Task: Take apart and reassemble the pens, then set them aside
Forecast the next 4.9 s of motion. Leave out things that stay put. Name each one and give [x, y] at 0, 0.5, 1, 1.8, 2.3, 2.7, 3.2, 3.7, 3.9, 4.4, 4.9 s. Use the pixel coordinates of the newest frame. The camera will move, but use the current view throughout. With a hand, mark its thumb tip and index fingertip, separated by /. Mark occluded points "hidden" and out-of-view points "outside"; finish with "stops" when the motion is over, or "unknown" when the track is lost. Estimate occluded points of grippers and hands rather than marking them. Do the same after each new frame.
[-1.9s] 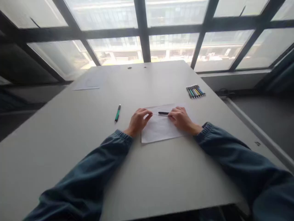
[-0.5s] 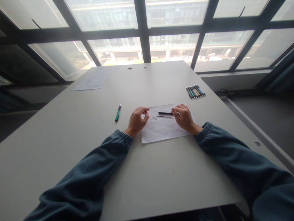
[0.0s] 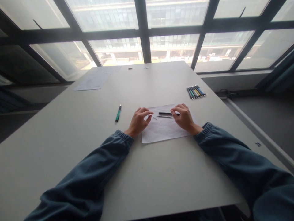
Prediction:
small pen spring: [155, 118] [155, 118] [154, 116] [154, 115] [156, 117] [157, 118] [157, 117] [158, 111] [158, 111] [158, 112] [156, 115]
right hand: [172, 111]/[171, 113] [169, 116]/[169, 118] [169, 116]/[169, 118] [169, 115]/[169, 118] [168, 116]/[168, 118] [167, 120]/[166, 121] [168, 118]/[167, 120] [170, 114]/[169, 117] [170, 114]/[168, 116] [170, 114]/[168, 117] [168, 116]/[167, 118]

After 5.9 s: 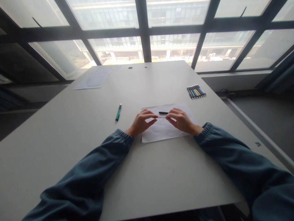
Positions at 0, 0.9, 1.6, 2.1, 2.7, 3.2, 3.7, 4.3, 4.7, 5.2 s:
black pen (barrel): [167, 113] [169, 113] [175, 108] [172, 109] [167, 113] [167, 114] [167, 113] [166, 113] stops
thin pen refill: [162, 118] [157, 113] [153, 106] [156, 109] [155, 114] hidden hidden hidden hidden hidden
silver pen tip cone: [157, 118] [153, 113] [147, 108] [150, 110] [153, 114] stops
left hand: [157, 120]/[159, 118] [153, 114]/[153, 114] [148, 109]/[148, 109] [150, 111]/[151, 111] [154, 115]/[155, 114] [156, 117]/[154, 115] [154, 115]/[156, 112] [155, 115]/[155, 117] [155, 116]/[155, 118] [156, 117]/[156, 115]
right hand: [167, 118]/[166, 120] [170, 115]/[170, 114] [176, 108]/[175, 108] [174, 110]/[173, 110] [170, 113]/[169, 114] [169, 115]/[168, 116] [170, 113]/[168, 114] [169, 114]/[169, 114] [169, 115]/[168, 115] [168, 116]/[168, 117]

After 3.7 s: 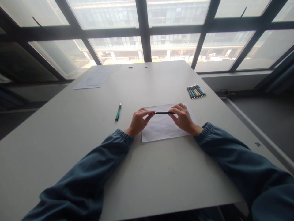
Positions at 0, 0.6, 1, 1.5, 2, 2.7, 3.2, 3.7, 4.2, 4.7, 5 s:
left hand: [154, 115]/[156, 112] [155, 115]/[155, 117] [155, 115]/[155, 118] [156, 117]/[156, 115] [157, 118]/[154, 107] [155, 116]/[152, 121] [156, 117]/[155, 115] [151, 112]/[151, 120] [155, 116]/[154, 117] [155, 115]/[154, 113] [154, 114]/[151, 122]

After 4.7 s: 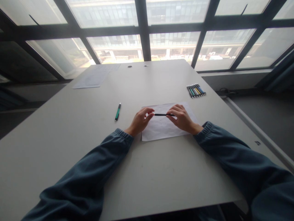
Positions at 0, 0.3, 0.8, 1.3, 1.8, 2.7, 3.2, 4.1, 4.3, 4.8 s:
black pen (barrel): [165, 115] [164, 115] [165, 114] [165, 115] [160, 108] [181, 92] [186, 96] [188, 91] stops
silver pen tip cone: [153, 115] [153, 115] [153, 114] [154, 116] [148, 109] [171, 86] [180, 90] [185, 86] [185, 86] hidden
left hand: [154, 114]/[154, 113] [153, 114]/[151, 121] [156, 117]/[155, 113] [156, 117]/[155, 119] [148, 108]/[149, 113] [148, 108]/[148, 108] [148, 109]/[150, 111] stops
right hand: [167, 116]/[167, 116] [167, 116]/[167, 117] [168, 115]/[167, 116] [167, 116]/[167, 117] [172, 109]/[169, 108] [188, 97]/[187, 99] [190, 101]/[189, 103] [189, 98]/[190, 99] stops

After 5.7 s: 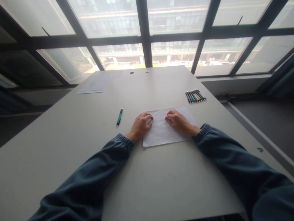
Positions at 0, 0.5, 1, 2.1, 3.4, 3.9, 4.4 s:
green pen with black grip: [119, 117] [119, 119] [119, 121] [158, 115] [162, 117] stops
left hand: [152, 121]/[154, 119] [137, 110]/[138, 109] [124, 111]/[121, 110] [151, 115]/[149, 114] [151, 119]/[151, 121] [151, 120]/[151, 123] [151, 118]/[150, 125]
right hand: [168, 119]/[166, 122] [168, 120]/[165, 121] [168, 120]/[165, 121] [170, 115]/[167, 115] [173, 114]/[172, 117] stops

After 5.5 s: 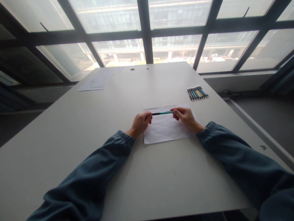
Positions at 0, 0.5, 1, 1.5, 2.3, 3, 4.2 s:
left hand: [152, 113]/[151, 121] [156, 117]/[155, 111] [154, 115]/[154, 114] [153, 115]/[153, 114] [154, 114]/[153, 114] [154, 114]/[153, 115] [157, 117]/[154, 111]

